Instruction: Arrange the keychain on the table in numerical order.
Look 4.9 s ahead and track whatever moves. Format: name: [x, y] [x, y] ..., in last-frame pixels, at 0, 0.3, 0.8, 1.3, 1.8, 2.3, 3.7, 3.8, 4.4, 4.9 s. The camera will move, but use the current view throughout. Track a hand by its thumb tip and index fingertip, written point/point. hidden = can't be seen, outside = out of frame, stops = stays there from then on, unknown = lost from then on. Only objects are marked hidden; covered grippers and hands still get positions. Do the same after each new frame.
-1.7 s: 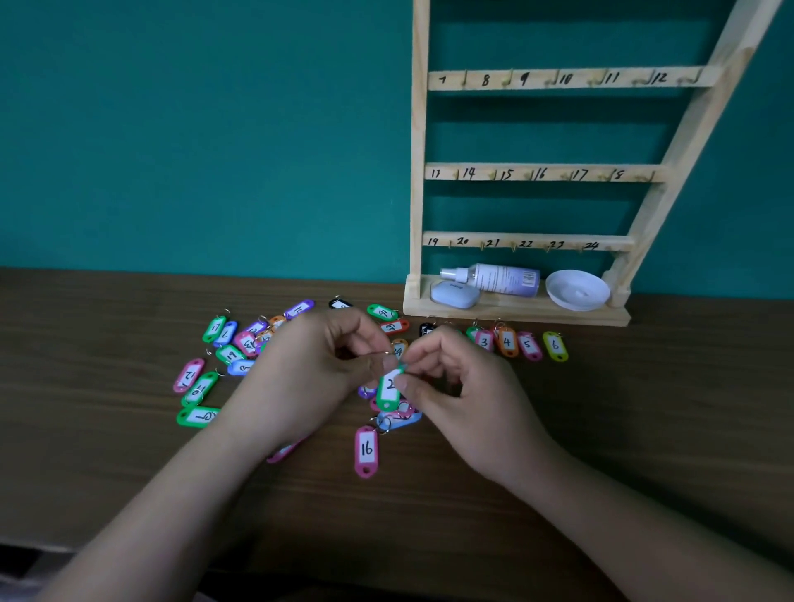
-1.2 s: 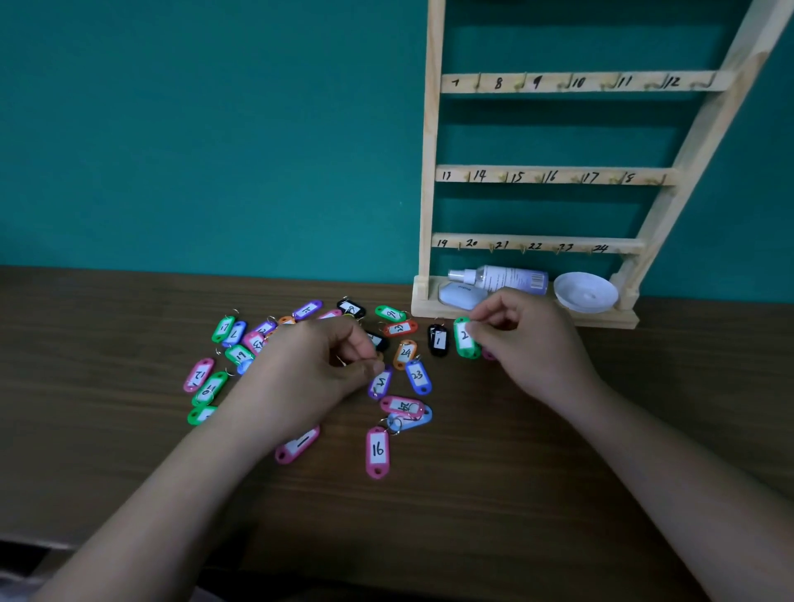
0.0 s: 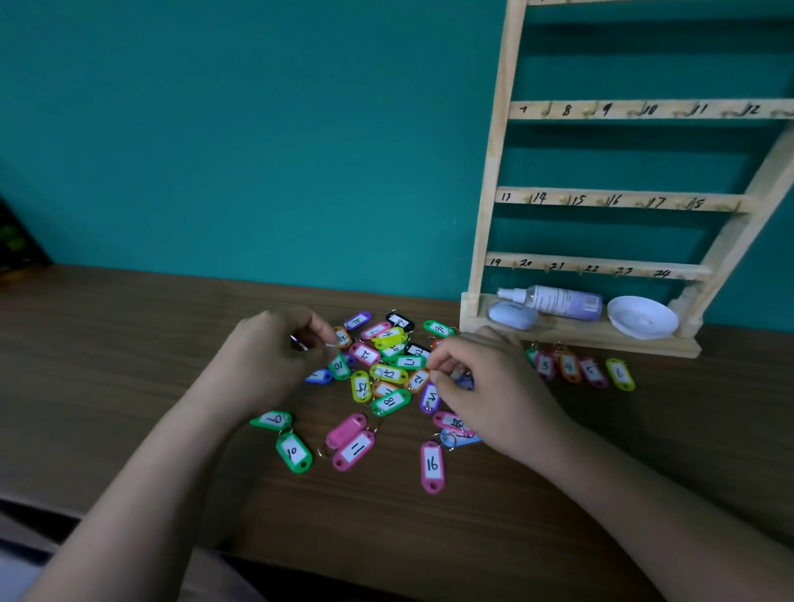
pink key tag numbered 11: [354, 451] [354, 451] [354, 451] [343, 451] [340, 437] stops
green key tag numbered 10: [339, 365] hidden hidden hidden hidden [338, 370] [341, 369] [344, 374] [344, 390] [344, 390]
left hand: [329, 351]/[330, 346] [359, 410]/[356, 384] [353, 435]/[351, 411] [357, 429]/[347, 411] [350, 431]/[354, 415] [339, 389]/[341, 371] [331, 380]/[339, 371] [332, 385]/[339, 380] [282, 347]/[294, 340] [310, 382]/[307, 368]
right hand: [432, 376]/[430, 373] [415, 393]/[408, 383] [423, 404]/[394, 408] [408, 404]/[402, 387] [413, 403]/[407, 404] [407, 413]/[393, 407] [408, 408]/[400, 401] [408, 409]/[399, 402] [452, 364]/[441, 357] [448, 370]/[437, 364]

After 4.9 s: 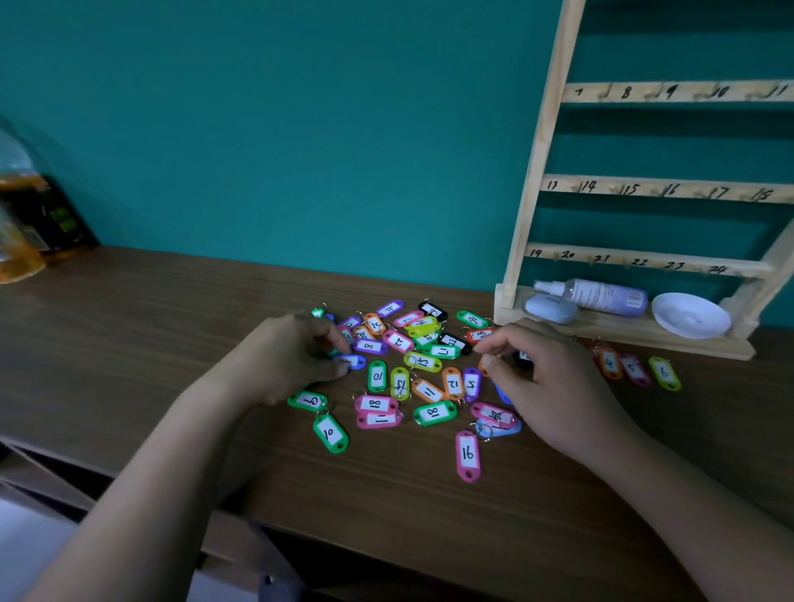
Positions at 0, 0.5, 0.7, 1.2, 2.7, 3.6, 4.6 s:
left hand: [347, 367]/[344, 353] [344, 349]/[341, 346] [343, 342]/[340, 343] [352, 369]/[348, 362] [420, 326]/[427, 305] [398, 317]/[410, 322] [380, 364]/[399, 357]
right hand: [487, 361]/[477, 355] [483, 363]/[474, 360] [483, 363]/[474, 360] [524, 334]/[512, 332] [501, 350]/[486, 348] [500, 354]/[487, 349] [477, 386]/[459, 370]

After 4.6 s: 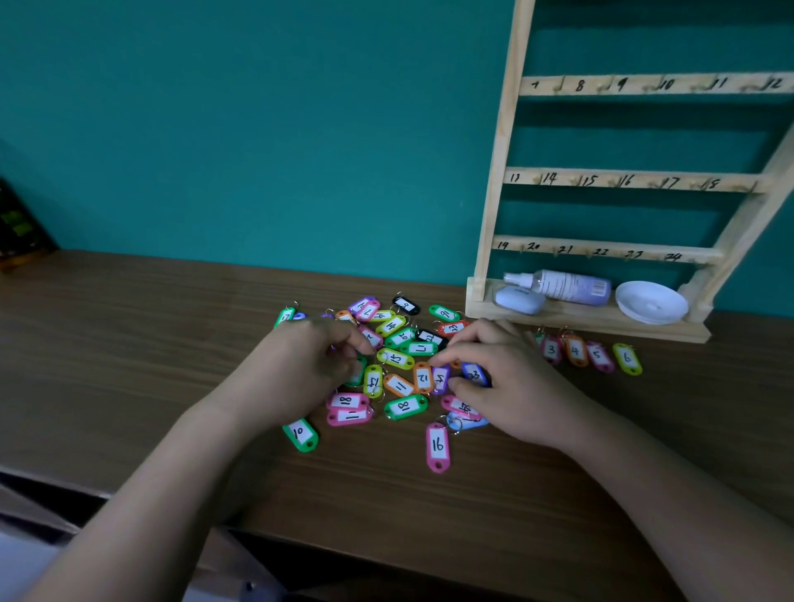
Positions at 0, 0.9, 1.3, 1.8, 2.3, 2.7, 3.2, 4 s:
purple key tag numbered 5: [440, 379] [440, 388] [430, 357] [439, 352] [489, 338] [497, 338] [492, 341] [489, 343]
left hand: [351, 360]/[370, 352] [372, 366]/[373, 357] [412, 368]/[403, 354] [431, 348]/[433, 345] [341, 325]/[348, 327] [286, 319]/[287, 307] [302, 320]/[306, 302] [312, 323]/[305, 315]
right hand: [448, 378]/[431, 364] [443, 391]/[455, 378] [440, 366]/[444, 354] [445, 353]/[449, 349] [484, 331]/[485, 318] [492, 330]/[495, 322] [487, 334]/[490, 326] [485, 337]/[487, 328]

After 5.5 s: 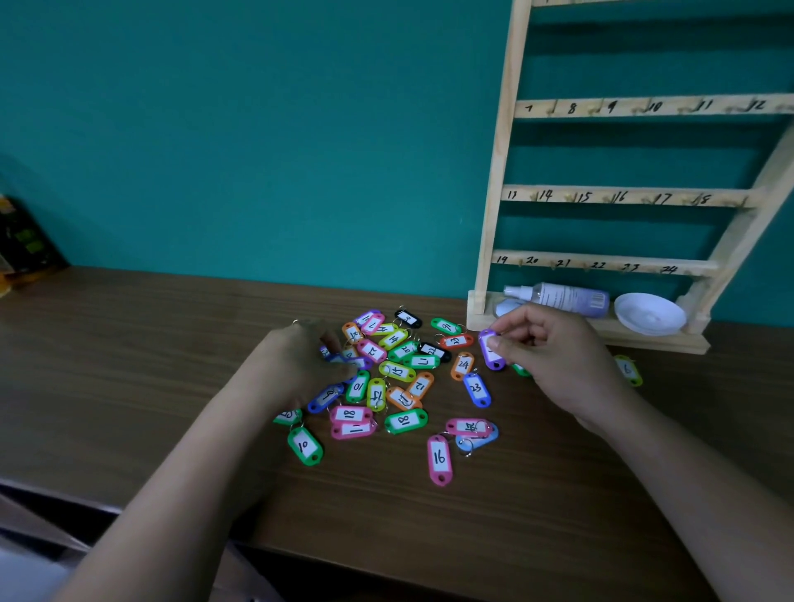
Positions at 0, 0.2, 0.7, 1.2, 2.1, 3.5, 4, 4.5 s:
purple key tag numbered 5: [491, 350] [491, 349] [501, 330] [603, 340] [601, 364] stops
blue key tag numbered 7: [344, 361] [352, 374] [403, 342] [511, 366] [514, 388] hidden hidden hidden
purple key tag numbered 8: [346, 361] [346, 361] [346, 361] [346, 361] [346, 361] hidden [361, 363] [429, 362]
left hand: [339, 364]/[323, 357] [335, 360]/[329, 354] [392, 329]/[383, 331] [503, 344]/[505, 344] [495, 355]/[506, 365] [383, 344]/[389, 350] [358, 364]/[346, 361] [409, 362]/[411, 360]
right hand: [489, 342]/[492, 334] [489, 340]/[493, 333] [506, 326]/[507, 317] [607, 338]/[610, 326] [608, 336]/[610, 342] [487, 373]/[489, 376] [446, 362]/[447, 365] [438, 374]/[436, 345]

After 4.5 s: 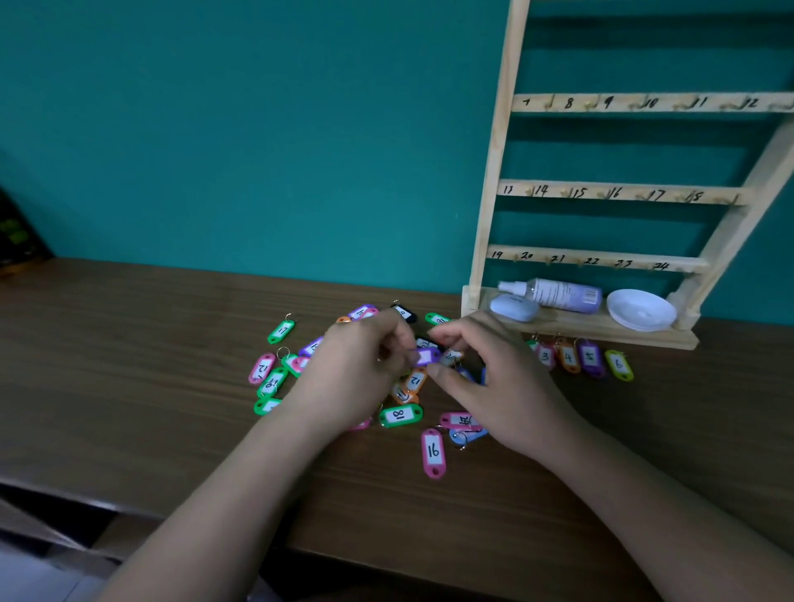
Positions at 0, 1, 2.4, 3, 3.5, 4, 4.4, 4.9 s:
purple key tag numbered 8: [424, 356] [454, 350] [523, 381] [525, 395] [525, 395] [525, 395] [525, 395] hidden
orange key tag numbered 20: [345, 350] [345, 350] hidden [360, 346] [454, 380] [518, 367] [522, 386] [523, 400]
left hand: [404, 356]/[407, 354] [330, 326]/[334, 324] [339, 354]/[339, 339] [367, 324]/[356, 315] [448, 356]/[434, 344] [389, 339]/[384, 340] [338, 339]/[340, 340] [291, 345]/[295, 338]
right hand: [433, 368]/[431, 340] [460, 354]/[452, 344] [516, 372]/[518, 358] [500, 338]/[501, 342] [461, 370]/[457, 354] [516, 355]/[522, 352] [519, 372]/[527, 364] [484, 353]/[490, 361]

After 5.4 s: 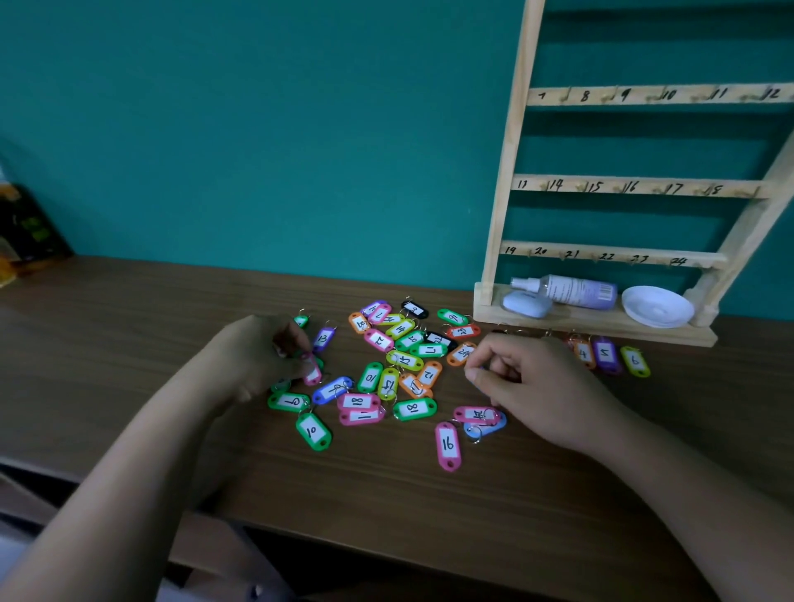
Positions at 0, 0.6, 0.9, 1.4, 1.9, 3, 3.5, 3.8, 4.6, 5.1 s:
pink key tag numbered 23: [310, 370] [347, 368] [347, 368] [347, 368] [347, 368] [347, 368] hidden hidden hidden hidden
left hand: [307, 369]/[306, 356] [317, 332]/[315, 333] [313, 347]/[311, 341] [307, 340]/[325, 333] [338, 350]/[366, 346] [347, 348]/[354, 344] [374, 375]/[380, 362] [373, 376]/[378, 363] [402, 357]/[410, 340] [374, 347]/[383, 340]
right hand: [470, 373]/[470, 378] [472, 372]/[471, 379] [471, 372]/[470, 378] [471, 370]/[471, 376] [471, 368]/[471, 374] [468, 370]/[466, 373] [486, 340]/[483, 345] [543, 282]/[526, 294] [480, 346]/[468, 349] [462, 371]/[450, 368]

